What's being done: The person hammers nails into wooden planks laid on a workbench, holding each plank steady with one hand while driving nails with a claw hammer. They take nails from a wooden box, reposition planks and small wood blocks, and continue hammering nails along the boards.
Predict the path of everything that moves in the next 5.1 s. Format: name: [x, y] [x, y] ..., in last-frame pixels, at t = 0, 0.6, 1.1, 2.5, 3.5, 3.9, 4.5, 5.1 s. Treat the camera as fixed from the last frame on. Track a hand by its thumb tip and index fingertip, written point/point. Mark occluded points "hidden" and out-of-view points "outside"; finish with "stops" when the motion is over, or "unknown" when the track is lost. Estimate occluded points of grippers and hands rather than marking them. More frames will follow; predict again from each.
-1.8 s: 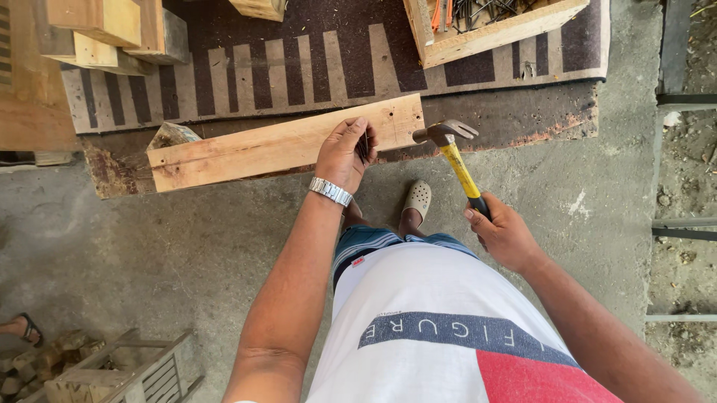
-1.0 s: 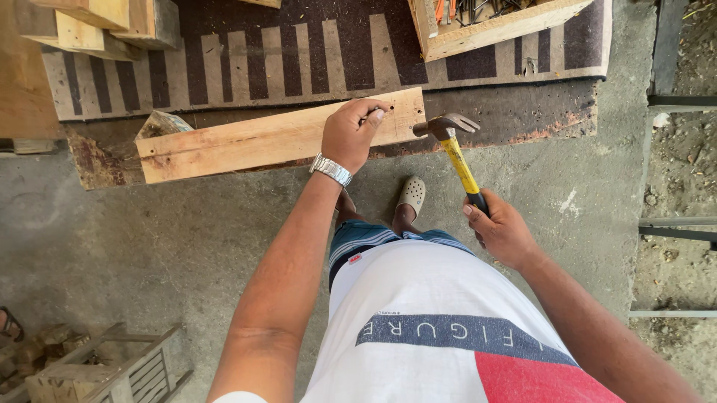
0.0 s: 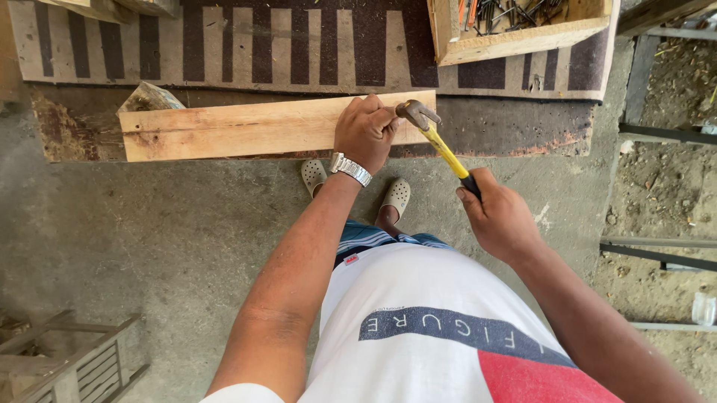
claw hammer with yellow and black handle: [444, 149] [436, 144] [439, 147] [433, 142] [432, 138] [431, 138] [315, 65] [218, 39]
dark weathered wood block: [150, 101] [150, 101] [150, 101] [150, 101] [150, 101] [150, 101] [157, 99] [163, 117]
left hand: [402, 116]/[397, 118] [343, 81]/[324, 59] [349, 81]/[332, 83] [345, 79]/[333, 82] [341, 78]/[330, 77] [303, 86]/[300, 77] [121, 146]/[127, 82] [163, 152]/[136, 102]
right hand: [461, 189]/[471, 187] [464, 186]/[474, 181] [472, 191]/[479, 189] [461, 181]/[475, 183] [457, 179]/[469, 177] [449, 182]/[454, 181] [365, 104]/[369, 76] [241, 164]/[218, 97]

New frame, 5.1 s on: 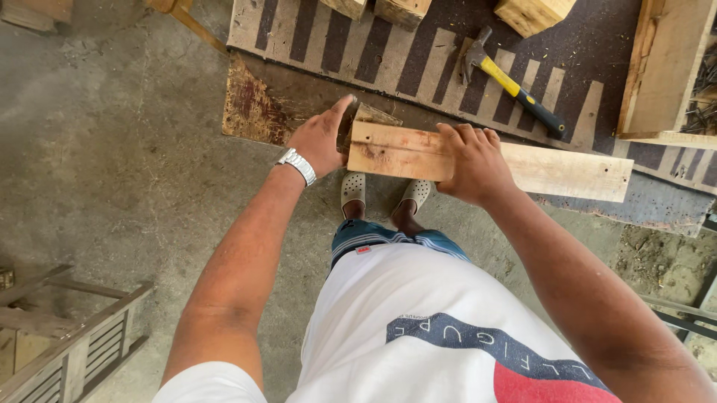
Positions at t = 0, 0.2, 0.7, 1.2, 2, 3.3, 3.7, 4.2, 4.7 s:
long pale wooden plank: [491, 166] [491, 157] [493, 154] [492, 155] [502, 140] [519, 123] [501, 146] [492, 160] [495, 163]
dark weathered wood block: [364, 121] [357, 140] [353, 133] [350, 136] [392, 139] hidden [410, 92] stops
brown wood block: hidden hidden hidden hidden [459, 165] [459, 165] [417, 170] [349, 137] [358, 133]
left hand: [358, 155]/[351, 102] [368, 158]/[363, 97] [369, 161]/[357, 100] [366, 163]/[358, 103] [403, 141]/[394, 118] [458, 165]/[425, 116] [422, 195]/[399, 154] [383, 175]/[336, 148] [368, 181]/[362, 105]
right hand: [442, 188]/[444, 122] [440, 181]/[451, 116] [439, 182]/[453, 116] [435, 183]/[452, 115] [464, 171]/[479, 100] [490, 156]/[514, 82] [470, 180]/[474, 110] [448, 188]/[452, 122] [401, 100]/[436, 62]

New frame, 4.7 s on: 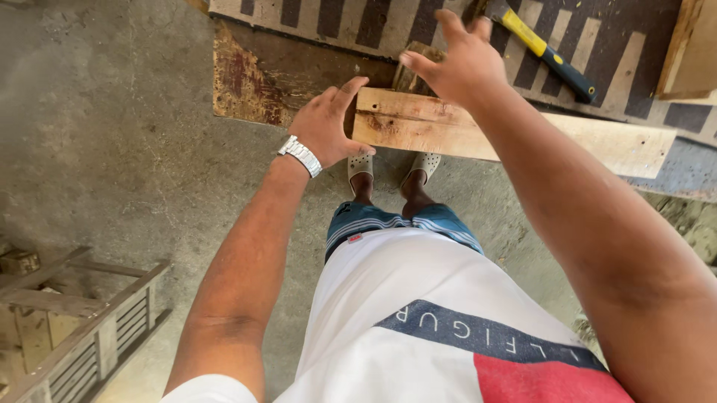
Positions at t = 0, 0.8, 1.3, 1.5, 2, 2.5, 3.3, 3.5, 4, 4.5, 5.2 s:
long pale wooden plank: [515, 134] [508, 145] [510, 147] [511, 148] [514, 144] [511, 141] [517, 140] [513, 138] [504, 131] [501, 131] [496, 130]
dark weathered wood block: [417, 72] [503, 76] [520, 79] [531, 88] [530, 103] hidden hidden hidden hidden hidden hidden
brown wood block: [361, 105] [378, 98] [378, 98] [378, 98] [378, 98] [378, 98] [378, 98] [350, 116] [358, 115] [364, 114] [365, 109]
left hand: [374, 159]/[364, 74] [364, 162]/[361, 86] [378, 163]/[399, 93] [378, 163]/[397, 96] [377, 157]/[394, 89] [381, 157]/[397, 89] [347, 153]/[339, 68] [359, 147]/[359, 84] [365, 140]/[362, 67] [369, 142]/[370, 66] [369, 143]/[370, 66]
right hand: [409, 65]/[448, 16] [499, 54]/[525, 43] [502, 102]/[501, 52] [516, 105]/[513, 65] [498, 106]/[478, 95] [481, 171]/[482, 96] [465, 168]/[470, 89] [433, 162]/[429, 85] [412, 151]/[415, 71] [413, 148]/[409, 76] [411, 149]/[407, 78]

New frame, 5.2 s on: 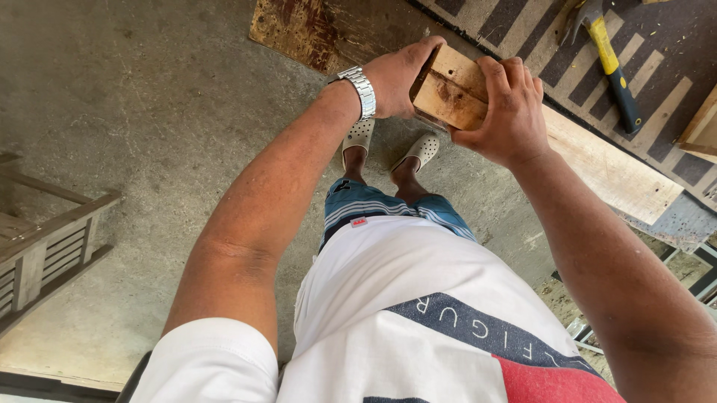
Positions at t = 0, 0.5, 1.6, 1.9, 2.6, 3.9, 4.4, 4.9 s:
claw hammer with yellow and black handle: [606, 58] [606, 58] [599, 47] [626, 36] [513, 178] [415, 176] [408, 155] [404, 171]
bunch of dark nails: hidden hidden [338, 191] [374, 188] [367, 95] hidden hidden hidden
left hand: [410, 119]/[440, 34] [411, 119]/[440, 32] [331, 168]/[348, 175] [368, 166]/[379, 171] [383, 81]/[395, 91] [447, 107]/[454, 102] [439, 106]/[447, 101] [437, 104]/[450, 93]
right hand: [458, 137]/[483, 60] [457, 134]/[482, 58] [597, 83]/[625, 49] [635, 68]/[658, 48] [491, 217]/[501, 203] [377, 197]/[403, 195] [382, 166]/[390, 174] [372, 177]/[372, 185]

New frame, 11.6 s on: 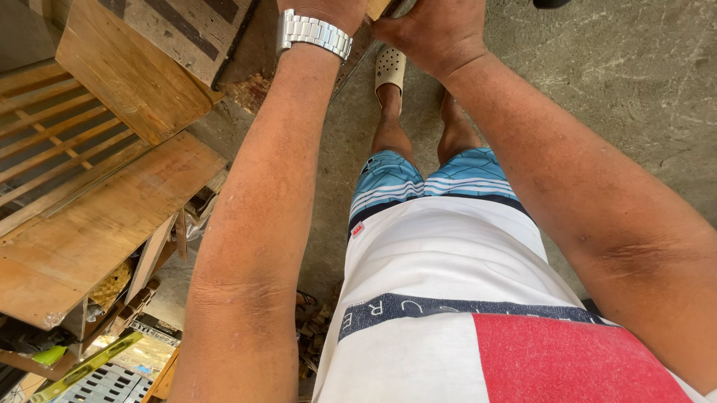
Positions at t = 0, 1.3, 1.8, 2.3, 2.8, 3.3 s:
claw hammer with yellow and black handle: hidden outside [521, 62] [526, 23] outside hidden

